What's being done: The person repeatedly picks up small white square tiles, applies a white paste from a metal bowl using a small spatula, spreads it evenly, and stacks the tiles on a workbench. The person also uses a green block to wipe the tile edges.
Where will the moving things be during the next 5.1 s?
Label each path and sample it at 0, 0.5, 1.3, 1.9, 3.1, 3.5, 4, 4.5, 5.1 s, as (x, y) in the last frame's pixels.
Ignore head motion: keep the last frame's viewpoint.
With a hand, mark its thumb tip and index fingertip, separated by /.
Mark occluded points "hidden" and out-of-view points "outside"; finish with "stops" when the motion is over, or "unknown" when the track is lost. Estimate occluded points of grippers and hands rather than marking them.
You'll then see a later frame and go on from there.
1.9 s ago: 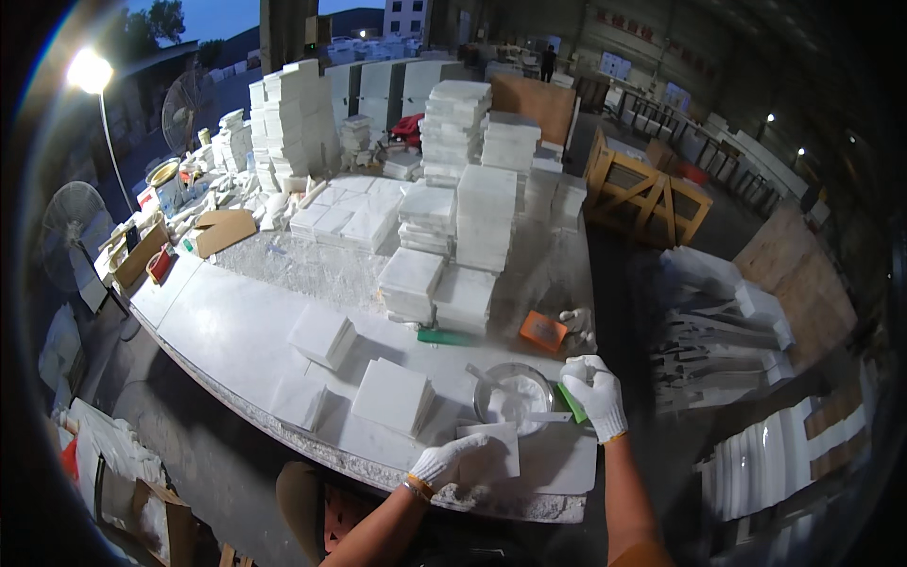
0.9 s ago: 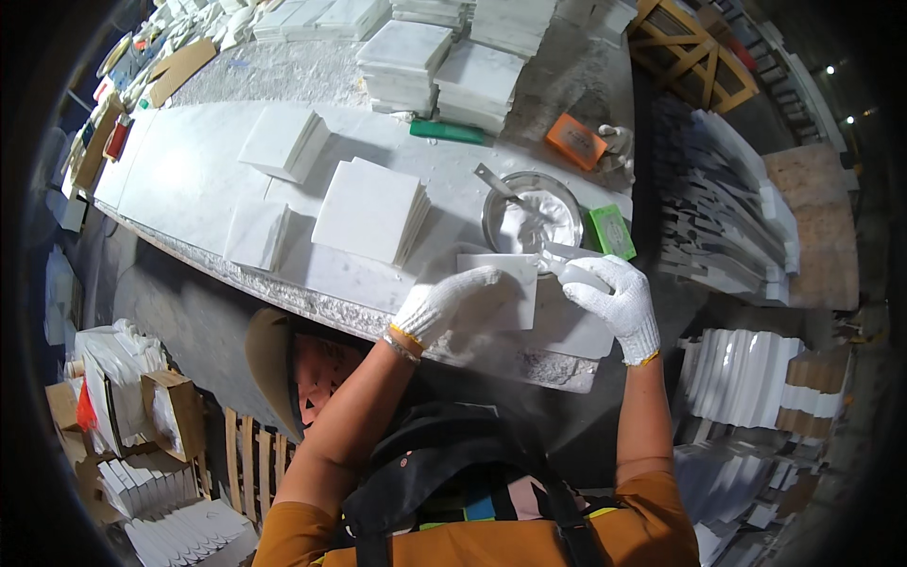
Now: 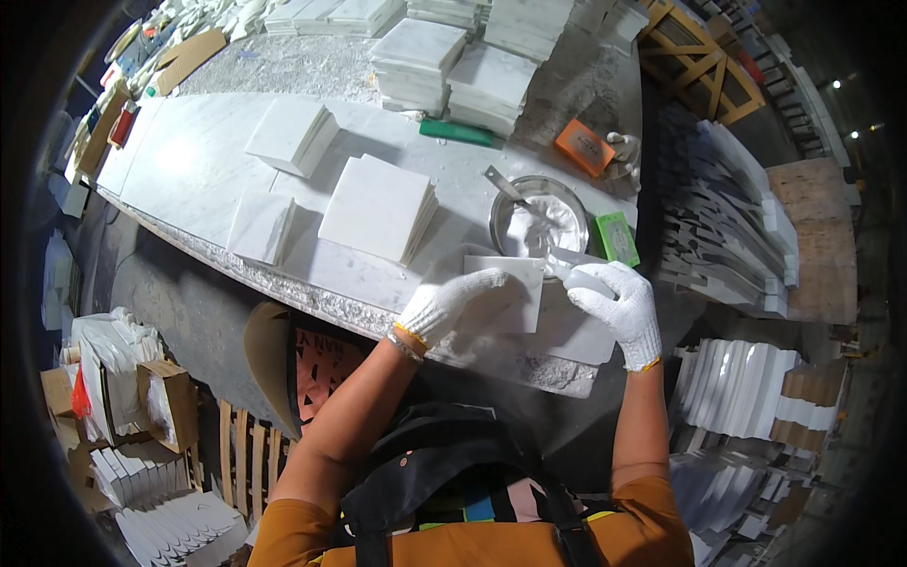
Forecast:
small white glue bottle: (582, 279) (582, 279) (607, 188) (598, 196) stops
right hand: (575, 295)/(580, 273) (574, 295)/(579, 272) (597, 203)/(607, 187) (603, 241)/(612, 228) (588, 257)/(580, 249) (591, 267)/(583, 255) (601, 265)/(597, 250) (598, 276)/(591, 263) (610, 215)/(629, 197)

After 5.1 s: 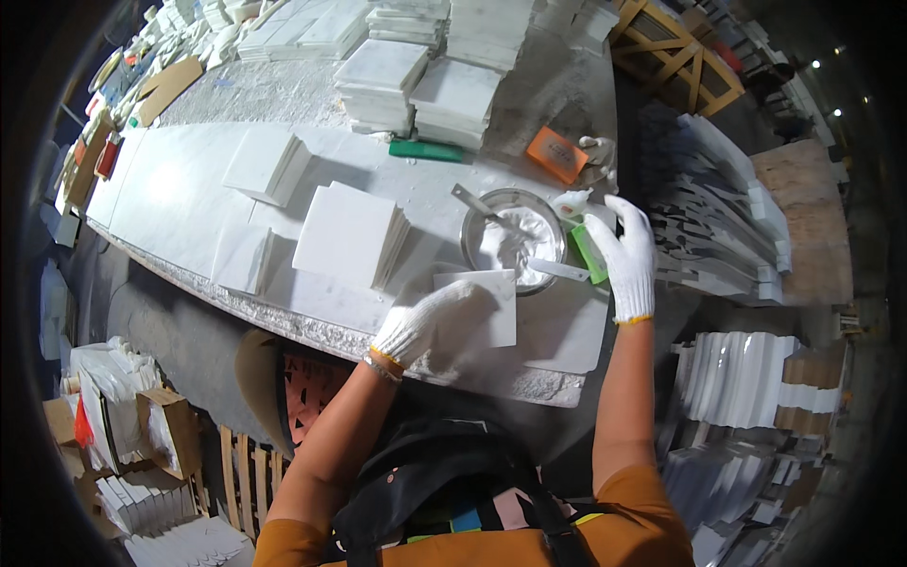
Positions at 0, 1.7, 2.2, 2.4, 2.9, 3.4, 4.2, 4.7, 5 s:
white square marble tile: (479, 309) (483, 310) (482, 313) (480, 308) (481, 310) (477, 309) (466, 292) (465, 269) (480, 289)
flat metal spatula blade: (560, 269) (560, 269) (560, 269) (560, 269) (560, 269) (548, 269) (537, 242) (546, 249) (563, 295)
small white glue bottle: (570, 204) (557, 284) (614, 253) (606, 205) (571, 200) stops
left hand: (465, 289)/(469, 276) (471, 286)/(471, 275) (463, 289)/(476, 280) (468, 287)/(474, 279) (466, 287)/(473, 278) (462, 285)/(472, 275) (468, 264)/(467, 261) (476, 242)/(471, 230) (503, 271)/(492, 252)
right hand: (587, 222)/(606, 202) (555, 299)/(553, 267) (598, 260)/(604, 238) (595, 217)/(604, 200) (564, 211)/(571, 193) (550, 274)/(553, 261) (549, 258)/(547, 253) (565, 270)/(569, 253) (577, 314)/(579, 294)

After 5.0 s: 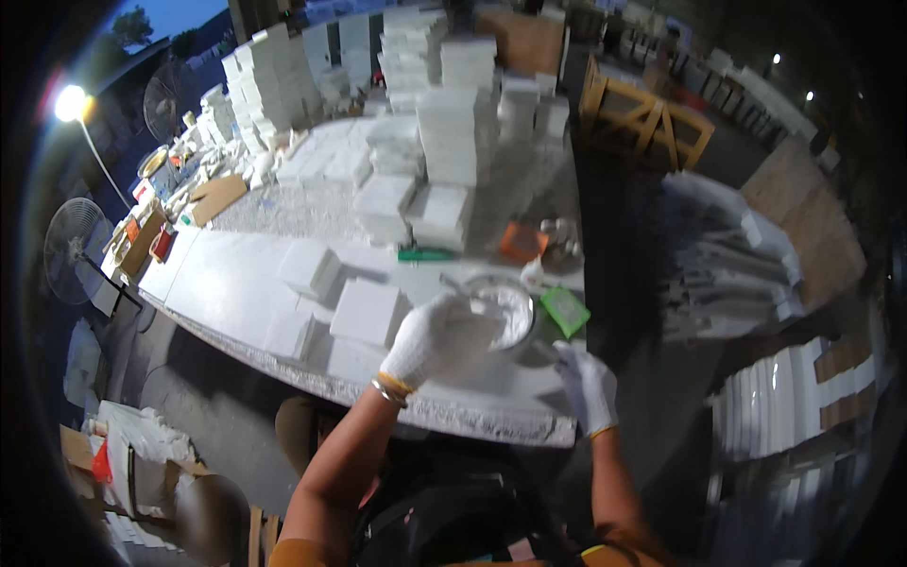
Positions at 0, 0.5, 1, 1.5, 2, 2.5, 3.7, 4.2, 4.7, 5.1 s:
white square marble tile: (462, 340) (531, 395) (544, 392) stops
flat metal spatula blade: (548, 352) (561, 373) (573, 394) (568, 399) (572, 402) (571, 403) (565, 401) (564, 402) (569, 392) (565, 423)
left hand: (476, 324)/(469, 313) (536, 370)/(543, 362) (528, 426)/(525, 368) (529, 429)/(528, 370) (526, 428)/(525, 370) stops
right hand: (561, 363)/(560, 346) (606, 408)/(606, 398) (591, 401)/(586, 389) (585, 407)/(580, 395) (588, 412)/(586, 398) (578, 419)/(577, 403) (580, 410)/(575, 397) (576, 416)/(571, 402) (585, 403)/(582, 391) (580, 433)/(576, 419)

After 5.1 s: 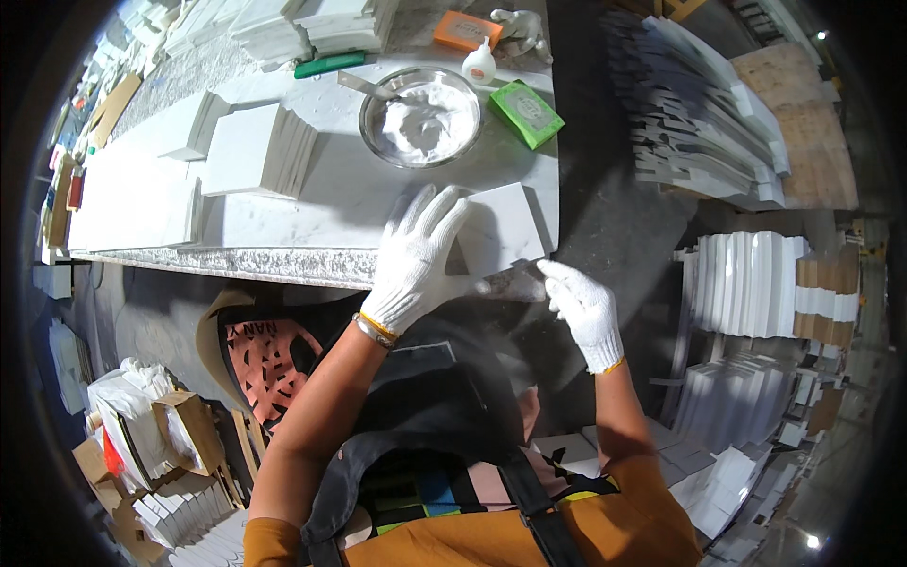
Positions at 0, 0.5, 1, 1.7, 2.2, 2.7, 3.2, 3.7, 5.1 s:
white square marble tile: (499, 230) (496, 230) (496, 230) (446, 217) stops
flat metal spatula blade: (530, 269) (451, 290) (568, 258) (457, 151) (437, 140) (483, 186) (504, 226) (503, 226) (486, 235)
left hand: (470, 280)/(467, 201) (466, 324)/(454, 307) (450, 272)/(429, 245) (447, 267)/(427, 208) (438, 267)/(413, 210) (440, 272)/(416, 209) (421, 281)/(399, 216) (420, 283)/(397, 216) (429, 280)/(415, 220)
right hand: (550, 285)/(544, 266) (480, 331)/(477, 279) (573, 286)/(568, 264) (501, 158)/(495, 147) (481, 142)/(476, 138) (532, 190)/(524, 182) (545, 232)/(537, 221) (540, 235)/(533, 223) (526, 263)/(517, 241)

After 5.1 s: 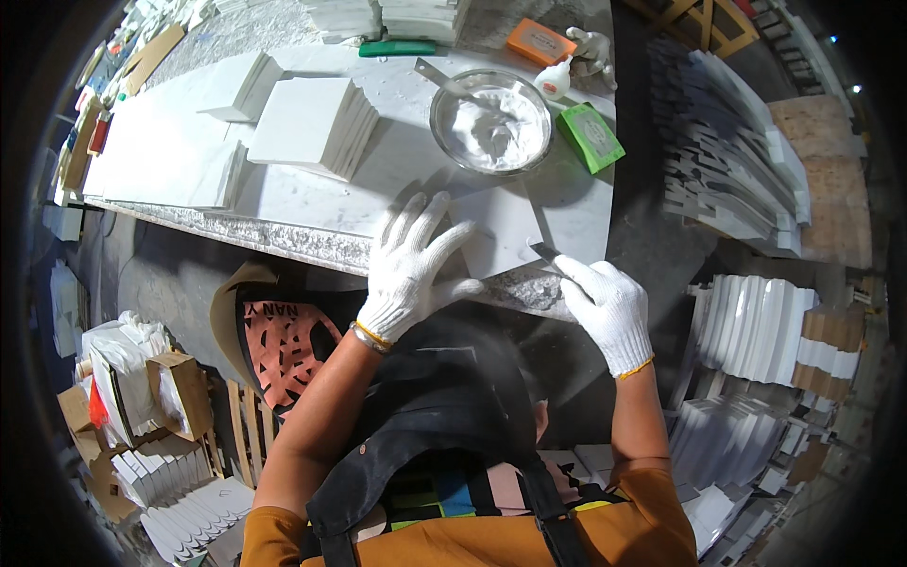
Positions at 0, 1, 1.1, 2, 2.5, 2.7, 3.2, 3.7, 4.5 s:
flat metal spatula blade: (547, 254) (545, 153) stops
small white glue bottle: (553, 81) (553, 81) (555, 77) (610, 253) (584, 273) (583, 270) (578, 266) stops
right hand: (569, 283)/(564, 261) (562, 106)/(579, 94) (553, 102)/(573, 81) (590, 256)/(593, 230) (583, 282)/(584, 257) (579, 279)/(582, 255) stops

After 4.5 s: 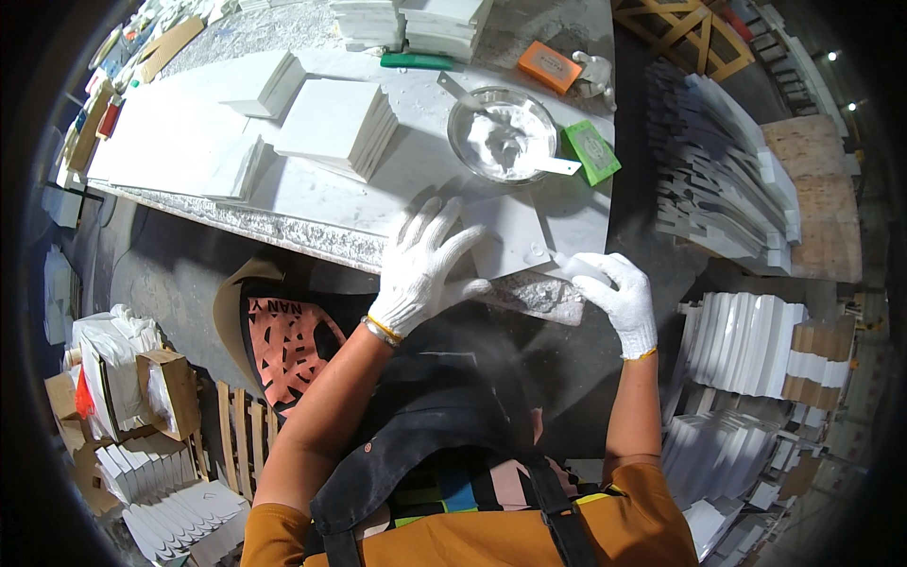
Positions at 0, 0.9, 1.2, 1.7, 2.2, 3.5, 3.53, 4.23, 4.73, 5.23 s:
white square marble tile: (505, 234) (505, 238) (504, 238) (521, 262) (502, 235) (462, 140) (466, 139) (480, 228) (493, 239) (491, 239)
flat metal spatula blade: (556, 166) (556, 166) (556, 166) (556, 166) (556, 166) (519, 118) (518, 114) (568, 237) (558, 252) (510, 210)
small white glue bottle: (580, 268) (555, 103) stops
left hand: (475, 281)/(479, 227) (497, 284)/(480, 200) (497, 280)/(485, 199) (504, 317)/(496, 215) (467, 257)/(480, 239) (454, 164)/(453, 158) (457, 163)/(455, 156) (456, 241)/(465, 232) (474, 261)/(447, 213) (460, 281)/(445, 210)
right hand: (581, 281)/(583, 259) (547, 120)/(550, 106) (574, 122)/(581, 99) (576, 229)/(548, 230) (548, 213)/(532, 204) (557, 135)/(542, 127) (552, 133)/(537, 121) (587, 252)/(588, 235) (574, 270)/(576, 259) (535, 227)/(526, 205)

